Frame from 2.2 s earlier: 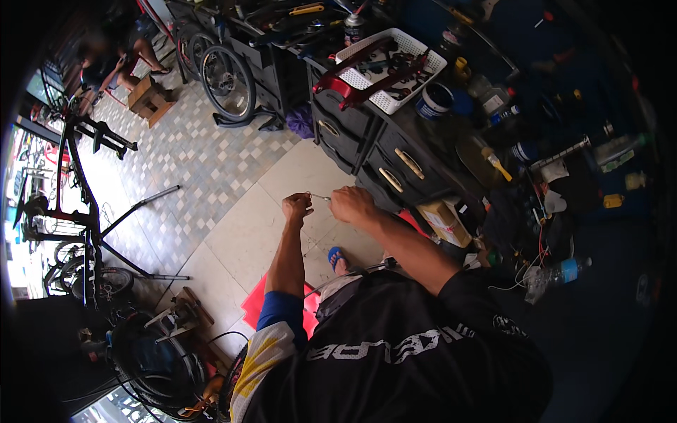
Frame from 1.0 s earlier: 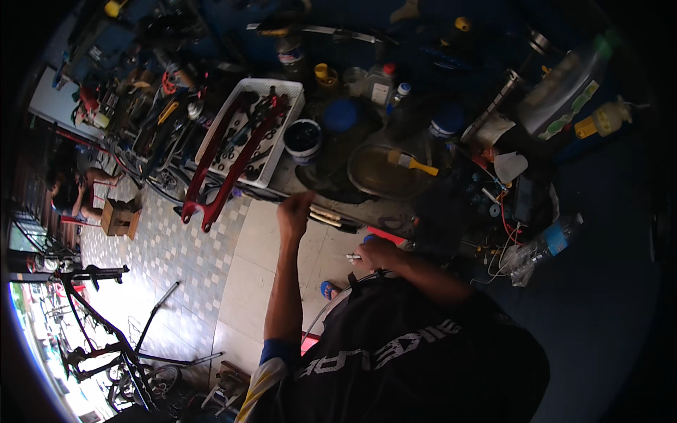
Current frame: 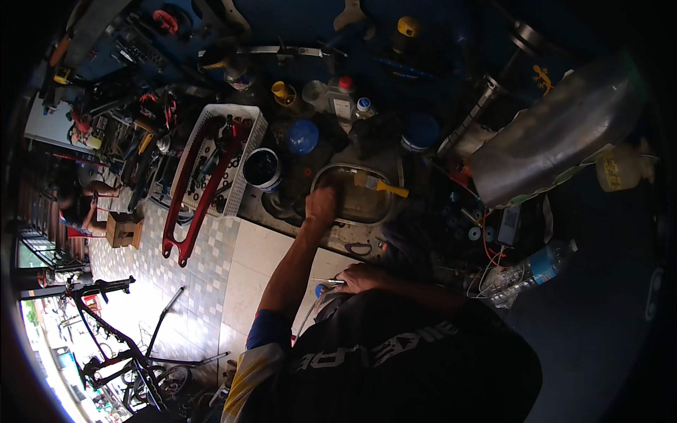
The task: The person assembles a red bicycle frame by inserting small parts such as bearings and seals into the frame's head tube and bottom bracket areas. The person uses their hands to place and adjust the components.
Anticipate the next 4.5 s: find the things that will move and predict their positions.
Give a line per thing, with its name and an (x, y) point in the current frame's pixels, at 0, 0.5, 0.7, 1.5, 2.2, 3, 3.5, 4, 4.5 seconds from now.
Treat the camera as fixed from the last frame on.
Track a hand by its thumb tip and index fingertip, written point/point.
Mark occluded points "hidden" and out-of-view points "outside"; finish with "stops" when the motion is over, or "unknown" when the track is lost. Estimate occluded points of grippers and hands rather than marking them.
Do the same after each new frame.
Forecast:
metal air blow gun with hose: (338, 281) (339, 282) (338, 283) (338, 276) (272, 281) (254, 284) (258, 290) (266, 288) (256, 301)
small red bearing seal ring: hidden hidden hidden hidden (255, 267) (250, 271) (249, 276) (240, 285) (240, 287)
left hand: (334, 196)/(333, 197) (360, 221)/(359, 206) (356, 230)/(355, 214) (305, 214)/(305, 208) (250, 263)/(255, 264) (247, 268)/(250, 270) (245, 275)/(249, 276) (238, 286)/(241, 285) (236, 288)/(239, 284)
right hand: (335, 291)/(343, 284) (335, 292)/(343, 284) (335, 293)/(343, 284) (339, 287)/(341, 274) (274, 289)/(280, 280) (255, 291)/(265, 286) (259, 296)/(267, 290) (266, 296)/(277, 288) (257, 309)/(267, 300)

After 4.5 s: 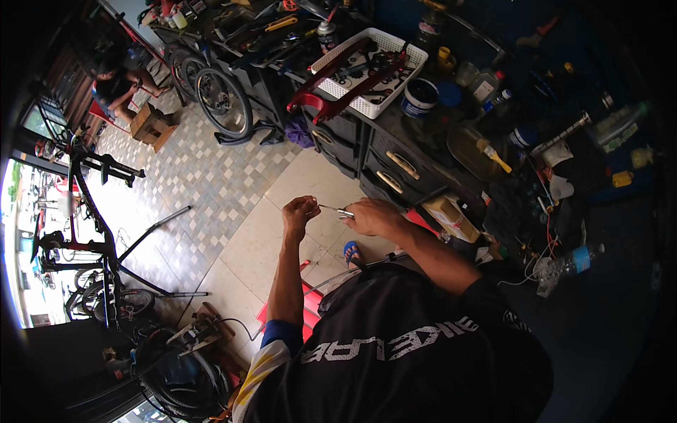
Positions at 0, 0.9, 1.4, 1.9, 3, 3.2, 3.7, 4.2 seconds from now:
metal air blow gun with hose: (347, 214) (343, 205) (342, 204) (344, 203) (366, 205) (386, 181) (399, 158) (385, 159)
small red bearing seal ring: (315, 201) (318, 197) (320, 198) (323, 200) (332, 198) (328, 195) (331, 188) (349, 184)
left hand: (311, 199)/(313, 198) (314, 197)/(314, 198) (317, 196)/(318, 200) (319, 198)/(320, 201) (328, 195)/(329, 198) (326, 192)/(327, 195) (326, 185)/(329, 187) (347, 178)/(348, 182)
right hand: (347, 220)/(357, 217) (344, 214)/(354, 211) (351, 210)/(354, 213) (351, 206)/(355, 210) (368, 214)/(377, 211) (385, 194)/(387, 187) (388, 155)/(394, 159) (378, 183)/(384, 186)

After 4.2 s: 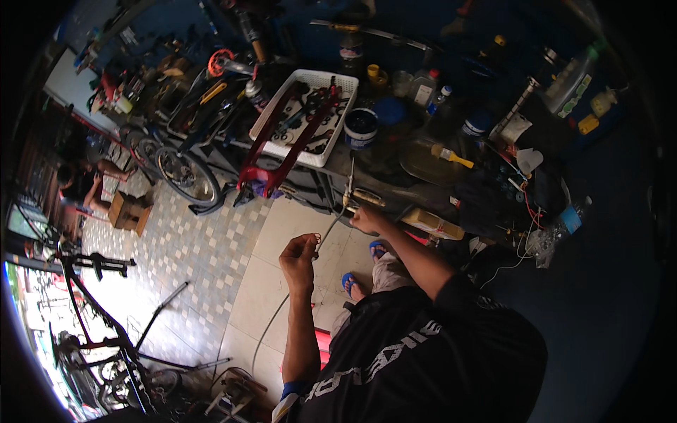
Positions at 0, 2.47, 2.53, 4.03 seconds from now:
red bicycle rear frame stay: (288, 137) (264, 219) (265, 219) (269, 210)
metal air blow gun with hose: (347, 198) (347, 181) stops
small red bearing seal ring: (317, 238) (320, 133) stops
left hand: (312, 236)/(315, 237) (269, 227)/(262, 219) (258, 229)/(256, 216) (266, 209)/(272, 211)
right hand: (349, 220)/(356, 220) (321, 130)/(323, 125) (321, 123)/(324, 118) (320, 126)/(319, 125)

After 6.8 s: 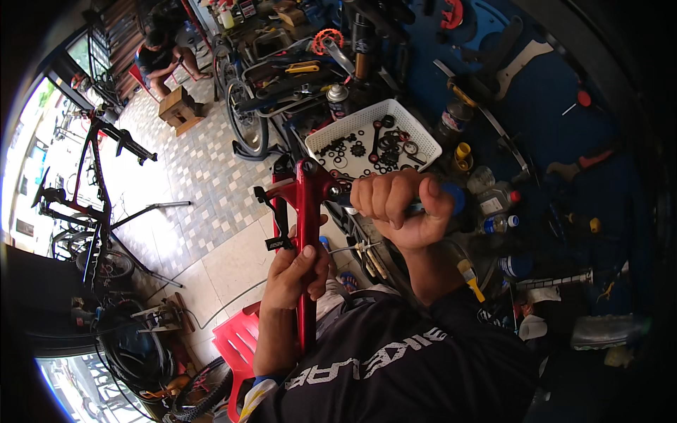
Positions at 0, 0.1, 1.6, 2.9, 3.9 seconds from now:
red bicycle rear frame stay: (306, 245) (307, 245) (250, 198) (275, 210) (271, 234)
blue-green grease syringe: (383, 201) (384, 201) (409, 153) (368, 180) (415, 139)
left hand: (310, 246)/(320, 220) (310, 246)/(320, 219) (288, 239)/(300, 213) (294, 240)/(314, 224) (297, 247)/(313, 238)
right hand: (435, 180)/(401, 225) (437, 179)/(403, 224) (449, 97)/(432, 151) (345, 176)/(344, 135) (441, 84)/(428, 130)

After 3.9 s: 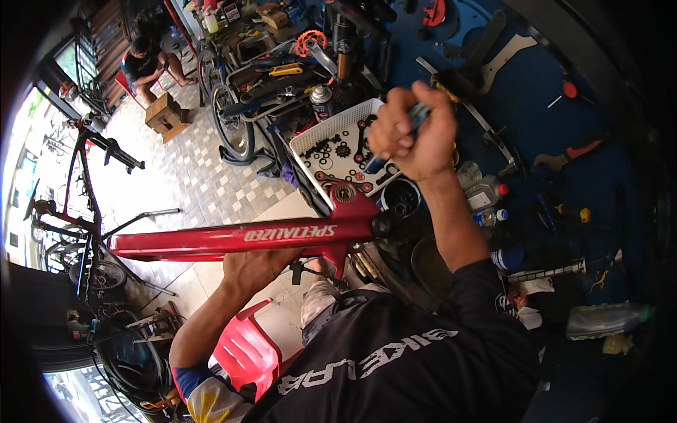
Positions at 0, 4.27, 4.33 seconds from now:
red bicycle rear frame stay: (259, 239) (278, 234) (278, 234)
blue-green grease syringe: (398, 137) (353, 133) (352, 133)
left hand: (286, 250)/(301, 241) (266, 232)/(302, 237) (266, 232)/(303, 237)
right hand: (423, 81)/(411, 128) (356, 106)/(343, 143) (356, 106)/(344, 144)

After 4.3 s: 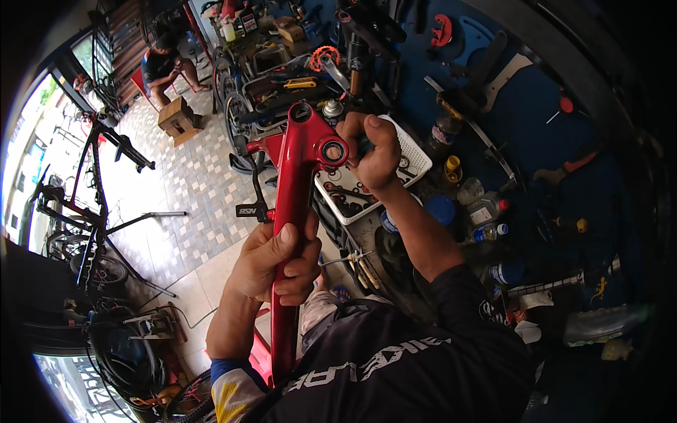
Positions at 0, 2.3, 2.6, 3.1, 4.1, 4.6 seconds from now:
red bicycle rear frame stay: (291, 227) (275, 242) (258, 250) (268, 257) (305, 253) (296, 245)
small red bearing seal ring: hidden (366, 188) (366, 188) (366, 188) (360, 181) (321, 185)
blue-green grease syringe: (362, 143) (412, 127) (408, 151) (432, 192) hidden hidden
left hand: (281, 224)/(313, 232) (273, 238)/(289, 236) (265, 252)/(271, 248) (275, 261)/(276, 259) (321, 293)/(317, 284) (308, 289)/(307, 278)
right hand: (367, 118)/(353, 152) (409, 136)/(408, 108) (408, 157)/(411, 141) (431, 200)/(438, 191) (365, 181)/(365, 177) (330, 191)/(330, 185)

